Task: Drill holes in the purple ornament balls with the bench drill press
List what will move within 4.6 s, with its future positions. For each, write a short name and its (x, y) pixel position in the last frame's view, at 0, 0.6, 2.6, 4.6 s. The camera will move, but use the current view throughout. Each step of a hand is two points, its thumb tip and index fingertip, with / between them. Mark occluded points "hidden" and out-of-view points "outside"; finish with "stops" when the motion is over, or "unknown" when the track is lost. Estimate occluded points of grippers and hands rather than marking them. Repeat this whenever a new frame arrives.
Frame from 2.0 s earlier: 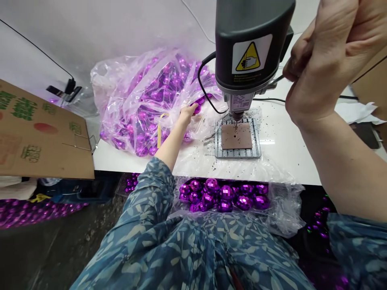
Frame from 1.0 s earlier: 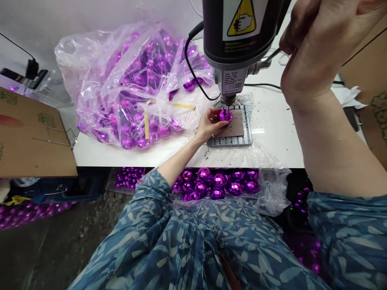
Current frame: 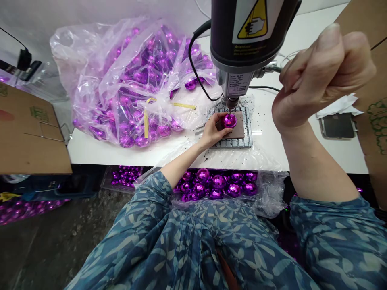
drill press lever with red knob: (279, 70) (277, 77) (290, 41) hidden
right hand: (331, 35)/(311, 81) (298, 77)/(289, 104) unknown

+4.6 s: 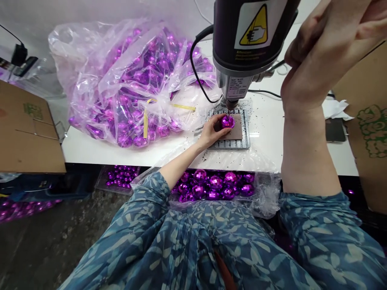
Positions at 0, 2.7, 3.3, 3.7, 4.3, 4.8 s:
purple faceted ornament ball: hidden hidden hidden (192, 98) (202, 118) (208, 129)
left hand: (232, 129)/(228, 116) (194, 152)/(199, 143) unknown

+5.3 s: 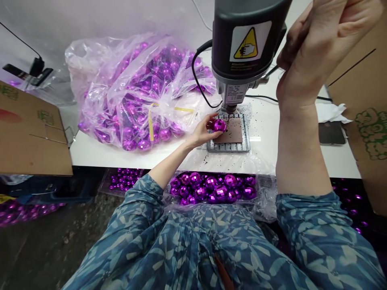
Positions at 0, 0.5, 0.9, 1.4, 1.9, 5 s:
purple faceted ornament ball: (220, 126) (226, 126) (228, 127) (229, 127) (229, 127) hidden
drill press lever with red knob: (276, 68) (275, 68) (275, 68) (269, 83) (268, 87) (275, 68)
left hand: (222, 133)/(219, 117) (228, 133)/(225, 119) (231, 134)/(227, 121) (231, 135)/(227, 121) (231, 134)/(227, 122) (199, 116)/(202, 112)
right hand: outside/(319, 12) outside/(318, 12) outside/(316, 17) (314, 45)/(301, 84) (288, 85)/(295, 105) outside/(308, 32)

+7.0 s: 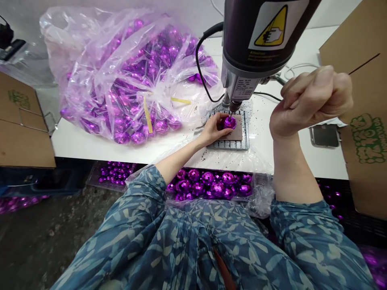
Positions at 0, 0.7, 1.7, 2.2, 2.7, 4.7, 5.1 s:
open clear plastic bag of purple balls: (211, 186) (211, 186) (211, 186) (204, 185) (199, 195) (197, 194) (200, 187)
left hand: (232, 131)/(229, 118) (233, 130)/(228, 117) (190, 185)/(192, 170) (177, 208)/(178, 205) (162, 220)/(157, 232) (161, 246)/(161, 261) (168, 239)/(164, 254)
right hand: (325, 69)/(307, 99) (299, 94)/(289, 109) unknown

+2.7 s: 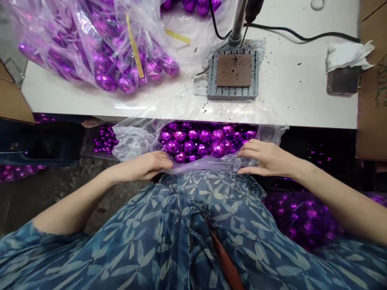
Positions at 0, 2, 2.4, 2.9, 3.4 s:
open clear plastic bag of purple balls: (203, 145) (199, 147) (202, 143) (191, 136) (195, 138)
left hand: (164, 168)/(159, 177) (164, 186)/(165, 197) (171, 180)/(168, 192) (173, 185)/(163, 196) (168, 184)/(166, 193)
right hand: (243, 165)/(243, 152) (192, 139)/(194, 128) (184, 155)/(179, 146) unknown

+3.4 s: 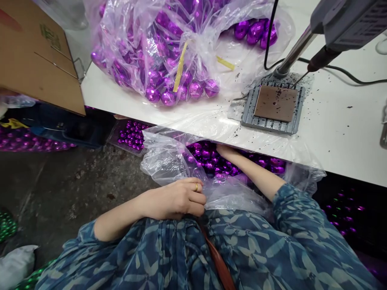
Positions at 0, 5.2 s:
tied plastic bag of purple balls: (172, 44) outside
left hand: (192, 209)/(190, 220) (206, 51)/(200, 24)

